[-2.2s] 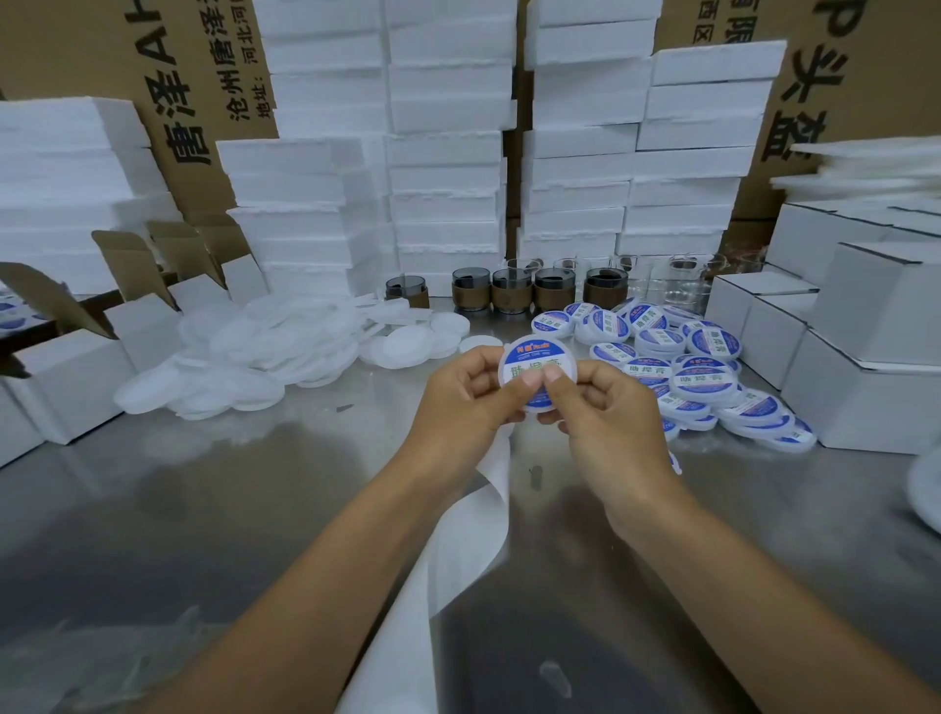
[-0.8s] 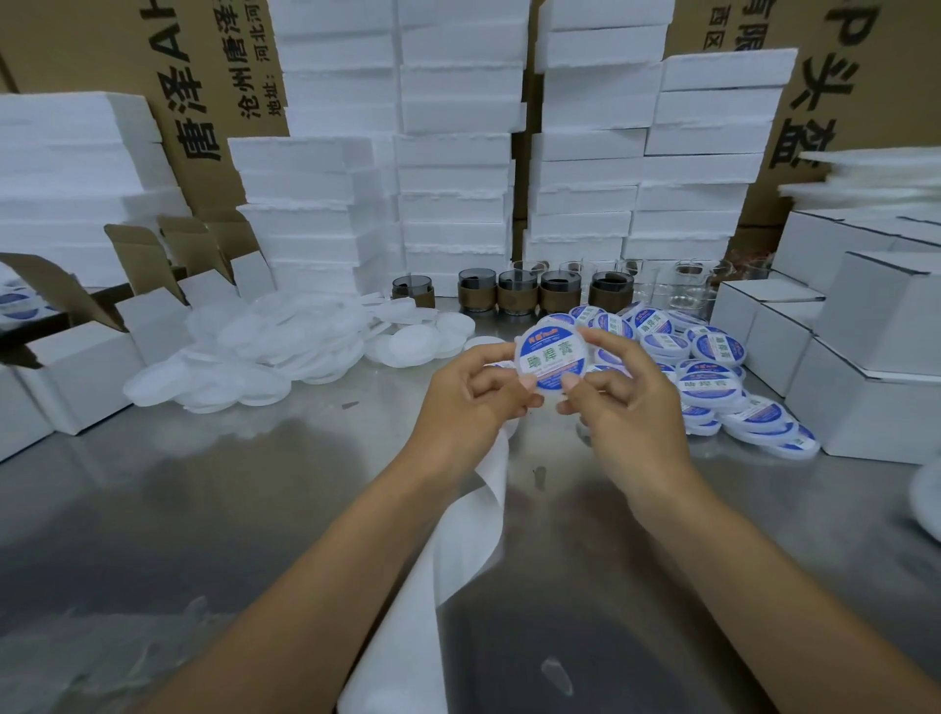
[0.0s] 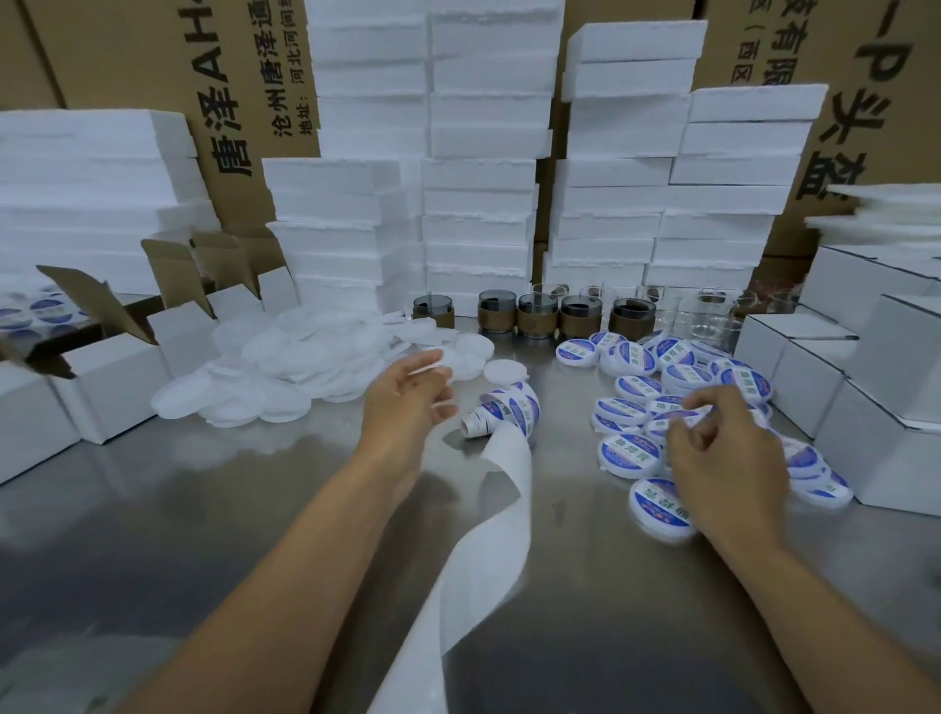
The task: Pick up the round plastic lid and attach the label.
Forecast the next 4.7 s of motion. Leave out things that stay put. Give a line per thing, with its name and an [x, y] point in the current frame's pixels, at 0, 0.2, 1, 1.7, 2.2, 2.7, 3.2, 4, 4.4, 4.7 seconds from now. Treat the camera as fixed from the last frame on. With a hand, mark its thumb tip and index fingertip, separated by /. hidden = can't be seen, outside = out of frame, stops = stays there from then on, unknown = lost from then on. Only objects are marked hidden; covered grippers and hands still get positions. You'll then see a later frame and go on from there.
round white plastic lid: hidden [432, 362] [452, 346] [539, 416] [488, 412] [473, 424] [490, 458] [483, 429] stops
strip of labels on white backing paper: [503, 530] [503, 530] [503, 530] [503, 530] [503, 530] [504, 525] [525, 539] [549, 550] [553, 555] [541, 556]
round blue label sticker: hidden hidden hidden hidden hidden hidden [538, 432] [557, 459] [551, 455] [547, 451]
left hand: [443, 370]/[443, 354] [412, 356]/[415, 344] [468, 356]/[448, 322] [554, 423]/[537, 355] [498, 382]/[506, 370] [482, 388]/[486, 375] [506, 411]/[517, 414] [522, 406]/[496, 368] [527, 407]/[505, 373] [528, 404]/[516, 377]
right hand: [675, 415]/[681, 405] [637, 432]/[631, 426] [642, 429]/[633, 421] [566, 415]/[579, 410] [558, 403]/[564, 397] [530, 413]/[536, 380] [549, 417]/[559, 395] [558, 444]/[571, 410] [553, 444]/[563, 400] [547, 461]/[555, 409]

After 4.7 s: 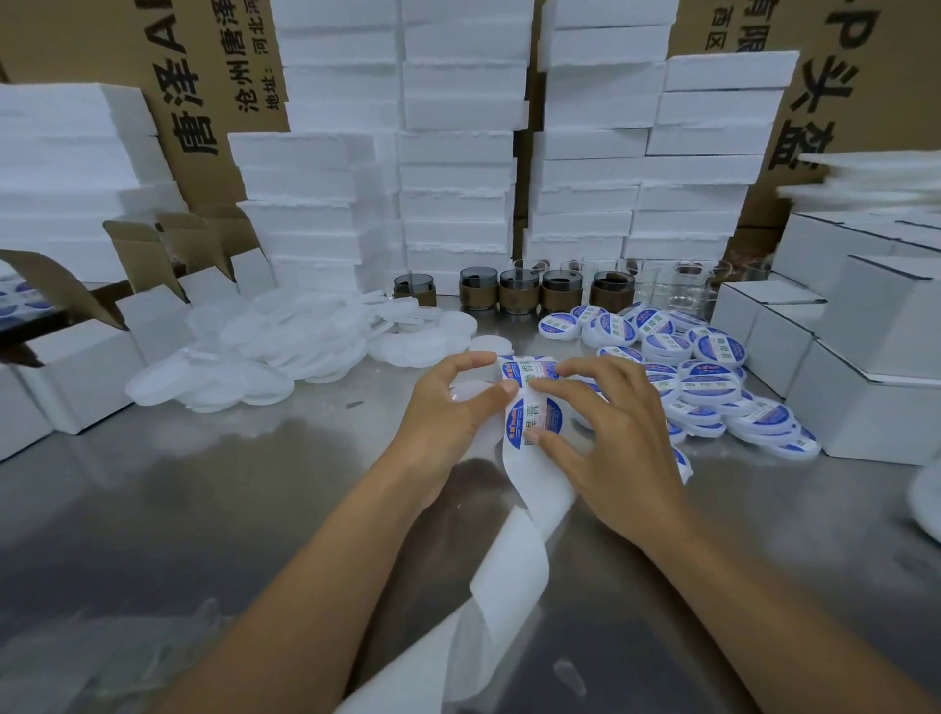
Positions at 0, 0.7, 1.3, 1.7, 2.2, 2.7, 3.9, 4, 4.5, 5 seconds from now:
round white plastic lid: [475, 403] [475, 403] [469, 409] [462, 407] [454, 404] [490, 390] [514, 402] [514, 401] [516, 401] [526, 407]
strip of labels on white backing paper: [529, 518] [524, 518] [526, 518] [537, 518] [493, 512] [512, 547] stops
round blue label sticker: [532, 420] [527, 424] [524, 431] [534, 423] [604, 367] [522, 393] [516, 402] [516, 400] [518, 401] [527, 407]
left hand: [512, 374]/[500, 349] [519, 377]/[507, 355] [510, 375]/[485, 359] [500, 375]/[473, 361] [494, 367]/[466, 358] [438, 317]/[509, 337] [530, 367]/[546, 347] [537, 406]/[548, 348] [509, 405]/[549, 352] [535, 409]/[562, 359]
right hand: [532, 430]/[538, 379] [530, 435]/[538, 403] [542, 417]/[539, 412] [558, 406]/[555, 406] [615, 373]/[622, 376] [526, 386]/[539, 398] [525, 394]/[530, 403] [525, 394]/[530, 403] [525, 395]/[533, 405] [535, 394]/[543, 412]

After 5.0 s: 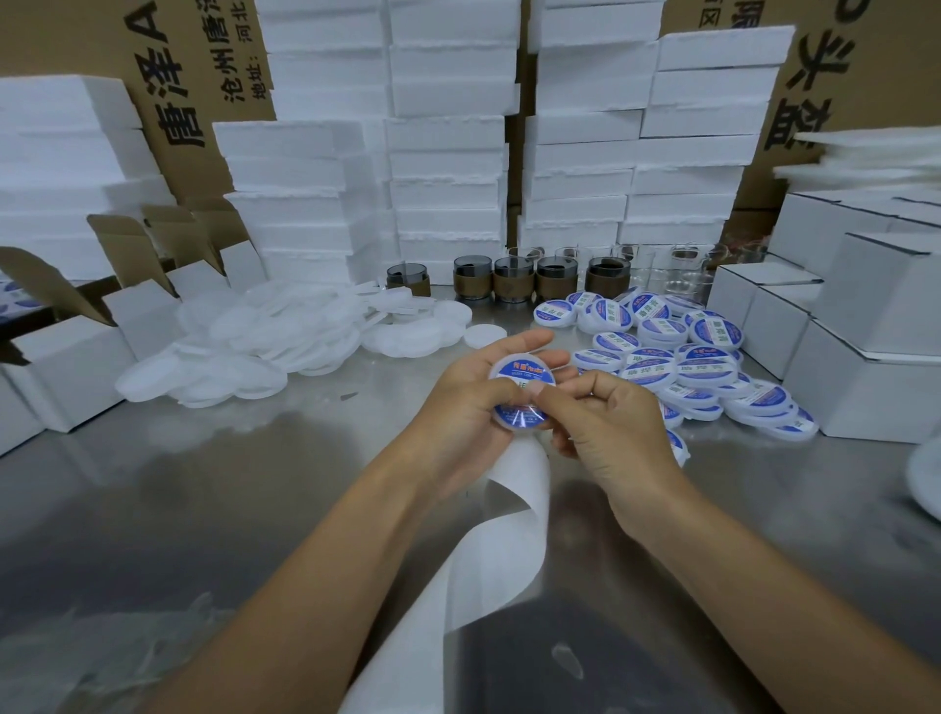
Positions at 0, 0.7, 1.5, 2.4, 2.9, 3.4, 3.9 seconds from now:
round white plastic lid: [520, 393] [519, 395] [548, 361] [533, 361] [676, 369] [652, 358] hidden
round blue label sticker: [522, 393] [521, 397] [548, 361] [533, 361] [676, 366] [652, 355] hidden
left hand: [530, 396]/[556, 344] [527, 352]/[550, 340] [546, 370]/[539, 351] [521, 357]/[525, 345] [477, 346]/[484, 341] [401, 348]/[405, 336] [328, 316]/[307, 309]
right hand: [529, 380]/[538, 398] [531, 369]/[537, 407] [551, 363]/[552, 362] [542, 371]/[555, 348] [693, 358]/[711, 327] [663, 375]/[656, 349] [648, 379]/[639, 359]

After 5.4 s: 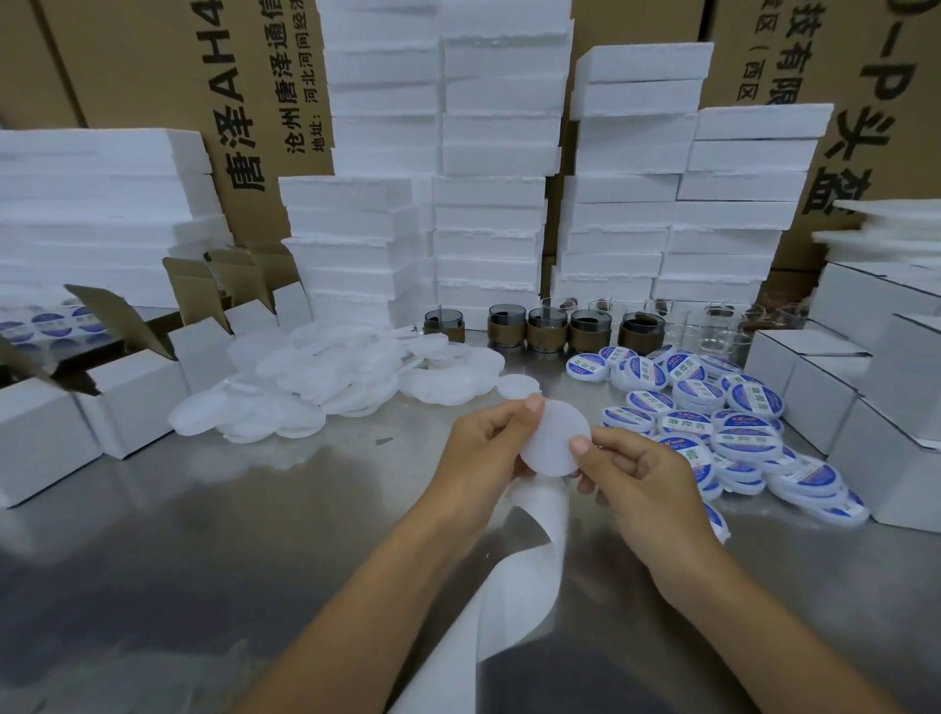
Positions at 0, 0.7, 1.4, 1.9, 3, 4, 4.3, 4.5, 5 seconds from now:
round white plastic lid: [554, 437] [486, 430] [481, 441] [490, 438] [500, 444] [471, 433] [468, 421] [498, 422] [527, 439]
strip of labels on white backing paper: [529, 571] [529, 571] [534, 547] [539, 552] [525, 562] [509, 557] [540, 602] stops
round blue label sticker: hidden [552, 436] [555, 453] [558, 447] [548, 446] [592, 449] [610, 409] [566, 415] [527, 441]
left hand: [546, 399]/[569, 411] [487, 393]/[507, 396] [491, 412]/[500, 406] [535, 427]/[522, 404] [543, 432]/[530, 407] [507, 421]/[489, 397] [486, 375]/[488, 383] [460, 362]/[516, 385] [470, 375]/[546, 407]
right hand: [569, 440]/[563, 434] [608, 434]/[600, 401] [558, 437]/[570, 409] [548, 455]/[570, 416] [539, 474]/[557, 437] [587, 451]/[581, 449] [618, 419]/[630, 414] [577, 416]/[583, 417] [537, 437]/[544, 440]

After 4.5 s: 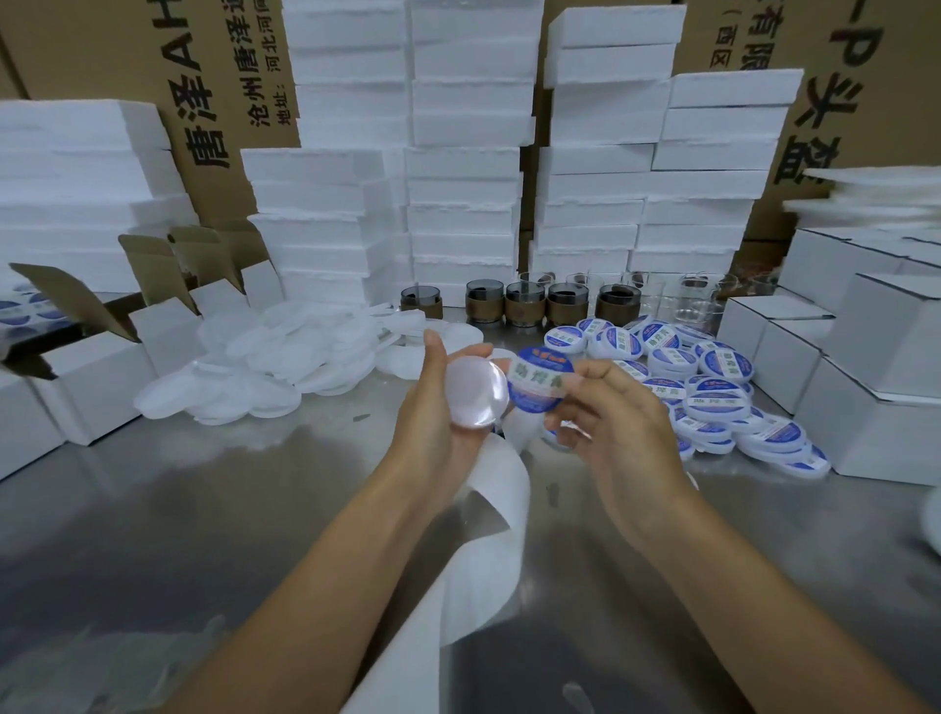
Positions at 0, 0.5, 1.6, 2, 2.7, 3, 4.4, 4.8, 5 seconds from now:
round white plastic lid: [473, 392] [503, 408] [517, 415] [523, 416] [521, 413] [522, 416] [536, 394] [549, 380] [636, 376]
round blue label sticker: [540, 380] [503, 408] [517, 415] [523, 416] [521, 413] [522, 416] [536, 394] [549, 380] [636, 375]
left hand: [433, 332]/[491, 355] [444, 346]/[521, 375] [476, 347]/[545, 381] [541, 381]/[556, 381] [523, 380]/[555, 374] [526, 381]/[559, 375] [530, 391]/[538, 378] [514, 377]/[522, 366] [504, 377]/[512, 366]
right hand: [551, 381]/[556, 380] [511, 403]/[519, 407] [523, 405]/[531, 410] [529, 405]/[543, 410] [523, 397]/[567, 401] [533, 388]/[520, 399] [556, 386]/[554, 378] [559, 388]/[567, 355] [657, 377]/[656, 338]

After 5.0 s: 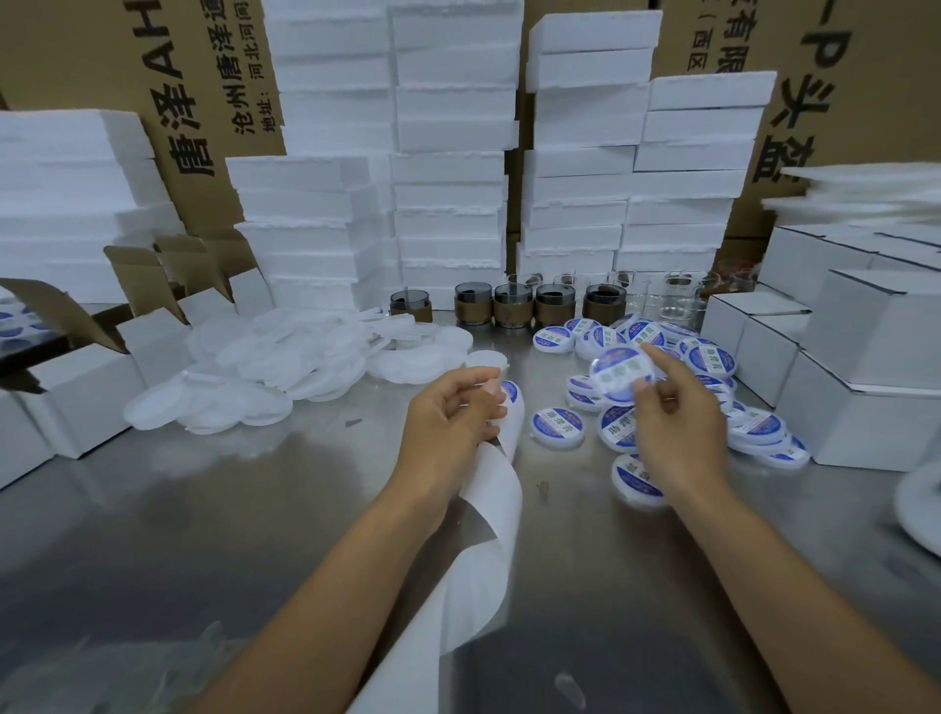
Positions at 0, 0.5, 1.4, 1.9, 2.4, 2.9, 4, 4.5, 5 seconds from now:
round white plastic lid: [622, 374] [648, 387] [608, 365] [608, 365] [608, 365] [608, 365] hidden hidden hidden
round white plastic lid: hidden hidden hidden hidden [468, 360] [474, 406] [456, 431] [475, 440] [438, 393]
strip of labels on white backing paper: [491, 545] [491, 545] [491, 545] [491, 545] [491, 545] [491, 545] [472, 502] [492, 514] [522, 498]
round blue label sticker: [622, 372] [648, 384] [608, 364] [608, 364] [608, 364] [608, 364] hidden hidden hidden
left hand: [493, 379]/[500, 367] [478, 385]/[488, 376] [312, 370]/[302, 353] [327, 356]/[319, 359] [433, 353]/[453, 356] [487, 374]/[504, 379] [469, 406]/[490, 403] [490, 415]/[506, 414] [446, 376]/[462, 369]
right hand: [641, 375]/[640, 337] [636, 385]/[645, 370] [536, 439]/[530, 433] [538, 434]/[530, 428] [531, 403]/[530, 376] [489, 401]/[487, 397] [527, 381]/[546, 378] [521, 404]/[527, 367] [543, 408]/[532, 380]

